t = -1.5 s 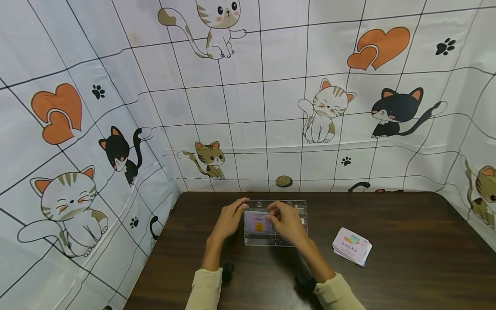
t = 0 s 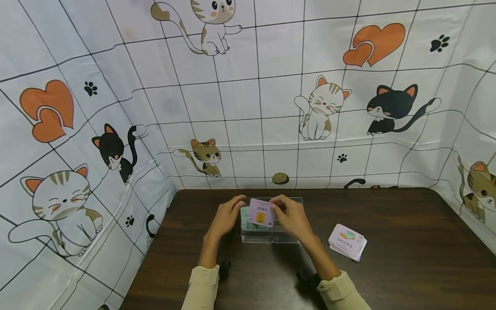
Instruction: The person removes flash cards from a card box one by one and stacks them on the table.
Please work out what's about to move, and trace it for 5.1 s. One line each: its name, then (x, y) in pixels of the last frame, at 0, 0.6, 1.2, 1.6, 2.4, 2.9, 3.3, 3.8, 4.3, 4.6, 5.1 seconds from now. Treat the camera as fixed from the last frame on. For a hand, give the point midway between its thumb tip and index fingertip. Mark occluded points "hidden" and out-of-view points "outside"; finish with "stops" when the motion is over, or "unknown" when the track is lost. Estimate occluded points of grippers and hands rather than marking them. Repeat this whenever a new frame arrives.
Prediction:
purple flash card with yellow picture: (262, 213) (272, 215) (286, 216) (294, 217) (308, 219) (319, 221) (330, 222) (343, 228) (352, 232) (356, 235) (358, 238)
right hand: (273, 205) (283, 207) (297, 208) (305, 208) (319, 210) (330, 213) (340, 214) (354, 219) (363, 222) (368, 224) (368, 226)

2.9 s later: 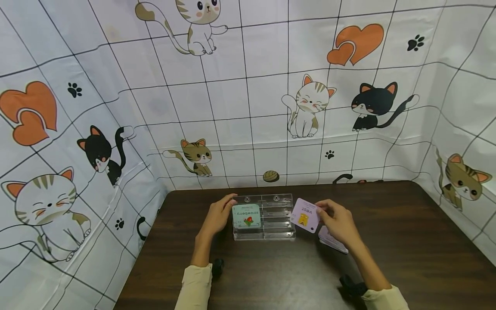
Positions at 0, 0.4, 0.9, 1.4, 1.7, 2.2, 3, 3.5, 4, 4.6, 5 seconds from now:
purple flash card with yellow picture: (306, 215) (316, 216) (328, 220) (336, 223) (339, 227) (340, 228) (331, 233) stops
right hand: (318, 208) (328, 209) (341, 213) (350, 216) (355, 218) (355, 219) (352, 221) (348, 220) (338, 216) (323, 212) (312, 209)

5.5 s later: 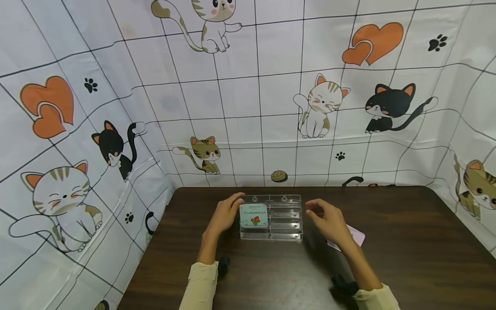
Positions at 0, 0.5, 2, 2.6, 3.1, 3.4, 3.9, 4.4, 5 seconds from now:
green strawberry flash card: (253, 215) (253, 215) (253, 215) (253, 215) (256, 214) (258, 213) (265, 211) (274, 210) (287, 211)
right hand: (309, 208) (301, 208) (274, 209) (267, 207) (267, 210) (268, 206) (275, 203) (286, 203) (300, 204)

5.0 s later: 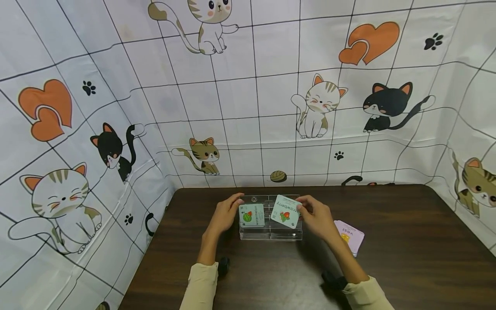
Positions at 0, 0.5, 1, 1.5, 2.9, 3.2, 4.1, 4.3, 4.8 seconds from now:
green strawberry flash card: (286, 211) (296, 211) (307, 213) (318, 216) (346, 230) (351, 232) (348, 237) stops
right hand: (299, 204) (309, 204) (320, 206) (330, 209) (360, 221) (364, 224) (363, 228) (364, 229) (355, 222)

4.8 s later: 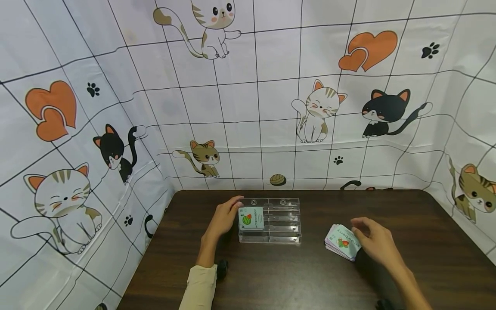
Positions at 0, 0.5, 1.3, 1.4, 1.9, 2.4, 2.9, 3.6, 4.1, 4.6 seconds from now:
right hand: (354, 225) (337, 218) (314, 212) (312, 212) (301, 212) (296, 212) (287, 213) (275, 213) (269, 213) (262, 213)

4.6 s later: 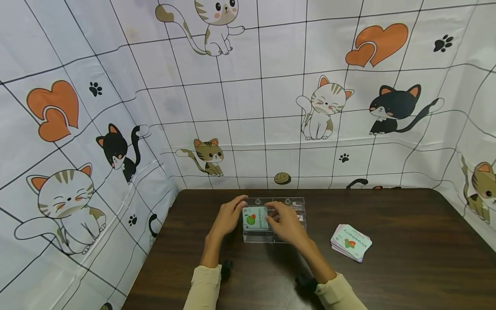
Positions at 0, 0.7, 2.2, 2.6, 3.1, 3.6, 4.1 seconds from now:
green watermelon flash card: (255, 218) (257, 222) (266, 216) (275, 216) (284, 217) (291, 219) (299, 219)
right hand: (267, 212) (266, 216) (276, 208) (286, 209) (296, 210) (305, 212) (313, 212)

